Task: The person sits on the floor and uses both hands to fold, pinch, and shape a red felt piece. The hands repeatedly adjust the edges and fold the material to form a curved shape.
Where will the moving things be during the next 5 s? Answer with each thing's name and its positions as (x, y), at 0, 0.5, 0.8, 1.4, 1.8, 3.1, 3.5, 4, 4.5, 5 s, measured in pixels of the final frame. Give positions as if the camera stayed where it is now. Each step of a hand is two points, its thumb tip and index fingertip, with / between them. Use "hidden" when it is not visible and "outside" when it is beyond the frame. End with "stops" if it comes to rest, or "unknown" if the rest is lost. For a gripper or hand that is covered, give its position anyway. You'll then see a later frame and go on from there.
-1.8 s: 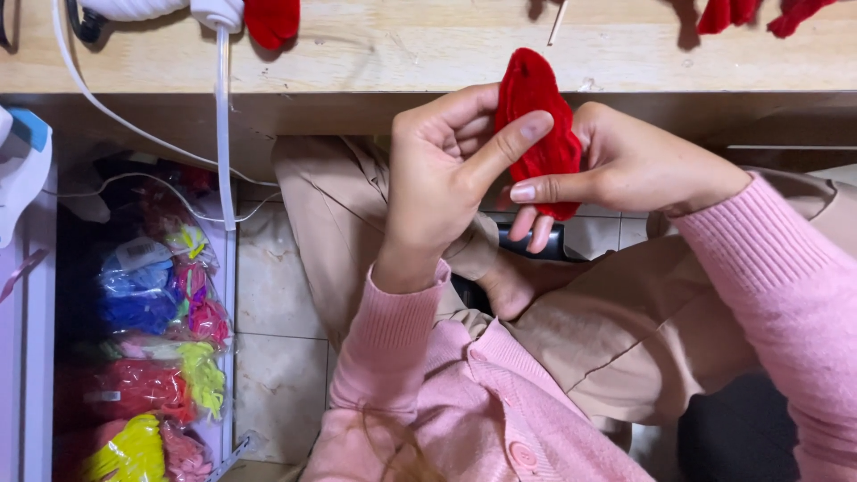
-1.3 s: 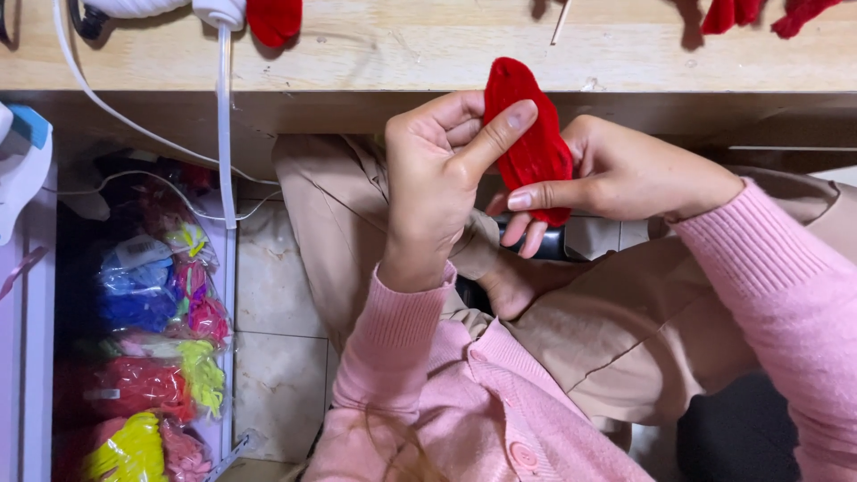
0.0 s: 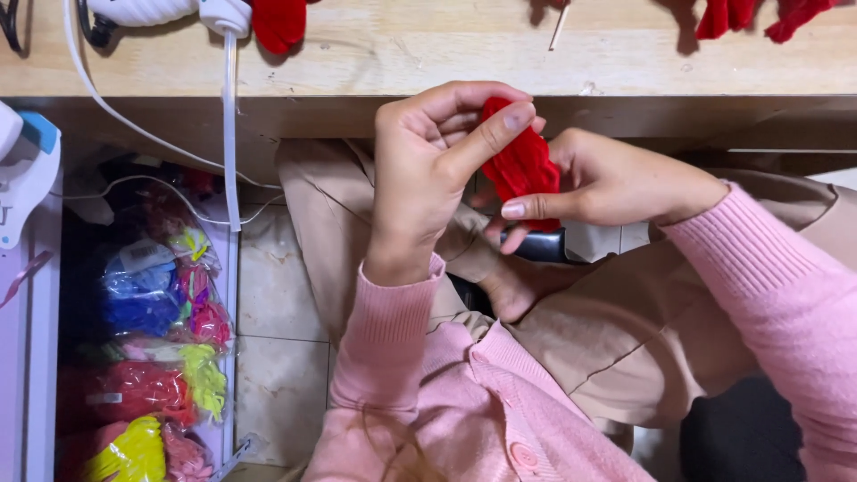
red fuzzy felt petal: (520, 161) (529, 159) (532, 160) (533, 168) (543, 154) (543, 158) (550, 162) (587, 77) (654, 52) (636, 52)
left hand: (526, 112)/(521, 104) (513, 91)/(503, 95) (497, 114)/(494, 108) (501, 128)/(504, 130) (506, 160)/(504, 120) (517, 123)/(523, 89) (514, 110)/(522, 112) (485, 96)/(480, 61) (578, 161)/(582, 159) (561, 151)/(566, 147)
right hand: (504, 217)/(504, 240) (508, 193)/(501, 221) (512, 190)/(506, 223) (509, 214)/(498, 226) (519, 201)/(506, 222) (521, 215)/(526, 244) (531, 220)/(533, 247) (542, 111)/(497, 126) (570, 103)/(534, 63) (578, 92)/(520, 71)

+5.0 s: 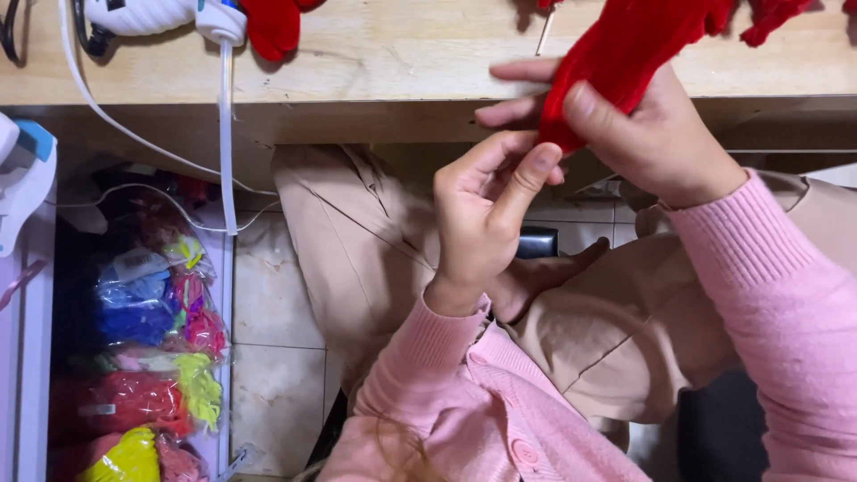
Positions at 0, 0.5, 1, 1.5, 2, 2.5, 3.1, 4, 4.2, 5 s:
red fuzzy felt petal: (620, 56) (650, 67) (583, 47) (578, 65) (564, 70) (563, 72) (576, 75) (583, 73) (591, 70) (595, 71)
left hand: (551, 152)/(556, 148) (545, 168)/(550, 173) (522, 160)/(523, 157) (542, 170)/(545, 166) (525, 165)/(530, 174) (525, 167)/(530, 176) (528, 166)/(533, 168) stops
right hand: (565, 94)/(510, 75) (544, 122)/(525, 164) (575, 64)/(553, 73) (564, 107)/(550, 115) (560, 117)/(545, 122) (557, 113)/(551, 111) (555, 109)/(556, 126) (555, 108)/(554, 123) (554, 100)/(555, 126) (558, 93)/(559, 104)

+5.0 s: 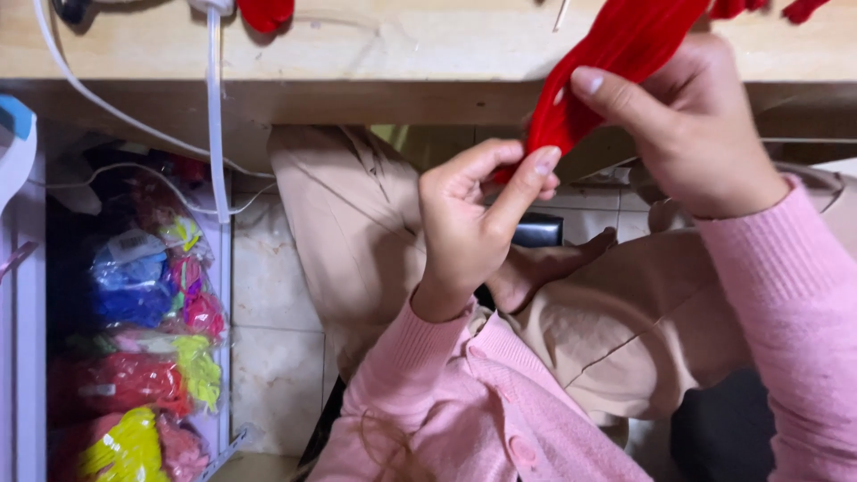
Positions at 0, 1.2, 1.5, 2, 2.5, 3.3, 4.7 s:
red fuzzy felt petal: (619, 51) (618, 70) (622, 79) (619, 92) (604, 75) (639, 84) (534, 158)
left hand: (546, 159)/(547, 163) (516, 143)/(529, 158) (528, 154)/(537, 159) (518, 157)/(530, 163) (566, 182)/(568, 206) (578, 199)/(586, 201) (502, 120)/(513, 141)
right hand: (575, 76)/(576, 88) (556, 94)/(562, 103) (548, 95)/(546, 118) (543, 120)/(542, 134) (526, 133)/(497, 124) (578, 116)/(518, 86) (531, 214)/(529, 209)

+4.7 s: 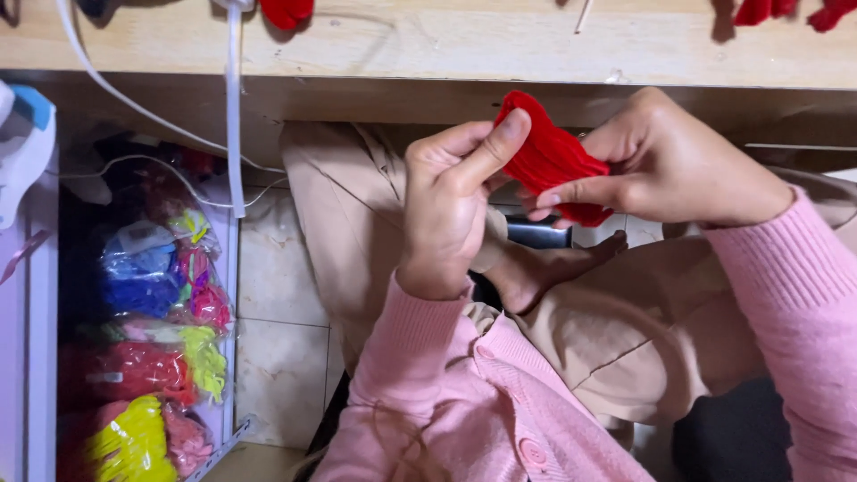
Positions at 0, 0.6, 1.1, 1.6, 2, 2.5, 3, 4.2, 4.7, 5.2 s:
red fuzzy felt petal: (552, 159) (549, 159) (534, 153) (673, 69) (662, 77) (659, 77) (665, 83) (577, 132) (549, 161) (551, 158)
left hand: (521, 121)/(531, 143) (523, 126)/(543, 141) (504, 113)/(523, 101) (604, 195)/(601, 169) (581, 174)/(591, 192) (590, 185)/(594, 213) (586, 187)/(586, 221) (535, 161)/(534, 114) (532, 148)/(527, 182) (525, 145)/(530, 163)
right hand: (547, 216)/(544, 210) (543, 190)/(577, 189) (521, 204)/(532, 203) (590, 117)/(572, 96) (564, 121)/(558, 119) (570, 141)/(571, 98) (638, 64)/(593, 83) (548, 195)/(549, 206) (540, 214)/(535, 228) (533, 211)/(535, 233)

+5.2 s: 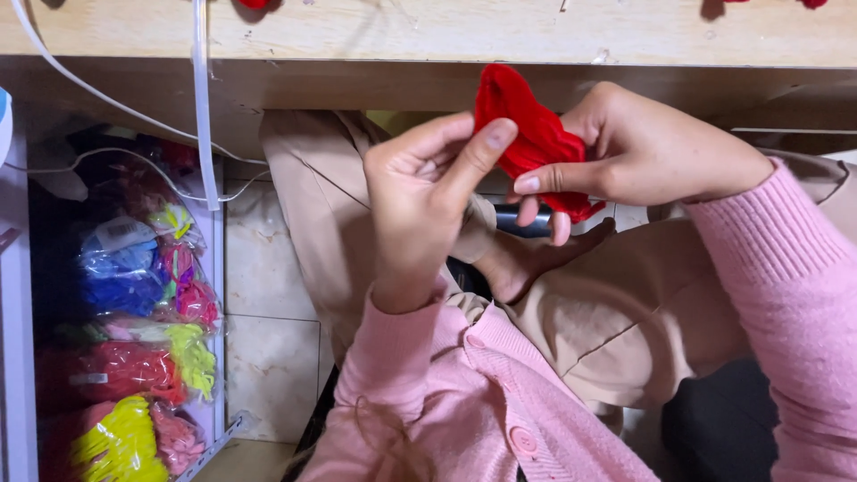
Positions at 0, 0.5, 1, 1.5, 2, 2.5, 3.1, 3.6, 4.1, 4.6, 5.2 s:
red fuzzy felt petal: (536, 142) (530, 140) (530, 154) (517, 158) (513, 146) (657, 42) (588, 33) (577, 30) (564, 29) (566, 25) (617, 34)
left hand: (508, 128)/(514, 147) (493, 132)/(498, 119) (508, 141)/(513, 109) (491, 122)/(498, 125) (455, 121)/(480, 86) (566, 167)/(560, 146) (526, 149)/(536, 157) (518, 139)/(535, 147) (519, 132)/(531, 132) (516, 131)/(530, 141) (533, 145)/(547, 149)
right hand: (519, 197)/(521, 220) (519, 184)/(518, 217) (511, 202)/(513, 232) (505, 212)/(522, 233) (499, 193)/(490, 184) (573, 53)/(533, 40) (608, 53)/(566, 110) (557, 70)/(543, 100) (561, 60)/(555, 74) (557, 72)/(558, 55) (554, 81)/(538, 93)

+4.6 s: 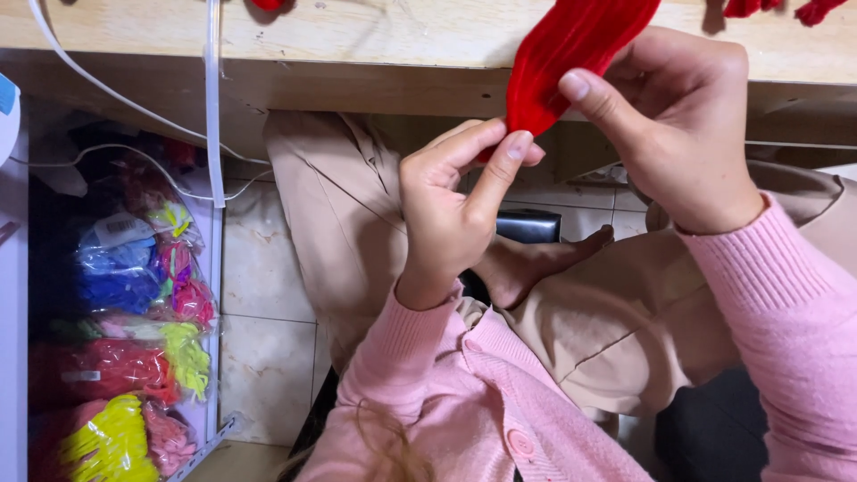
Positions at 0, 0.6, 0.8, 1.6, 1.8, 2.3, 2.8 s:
red fuzzy felt petal: (573, 35) (623, 44) (628, 46) (646, 52) (640, 48) (630, 52) outside
left hand: (523, 136)/(535, 147) (539, 150)/(552, 155) (542, 149)/(554, 154) (555, 164)/(570, 166) (557, 166)/(571, 174) (556, 162)/(570, 164) (530, 98)/(539, 90)
right hand: (563, 80)/(565, 64) (561, 89)/(544, 100) (568, 94)/(544, 103) (555, 94)/(515, 77) (559, 81)/(513, 76) outside/(577, 14) outside

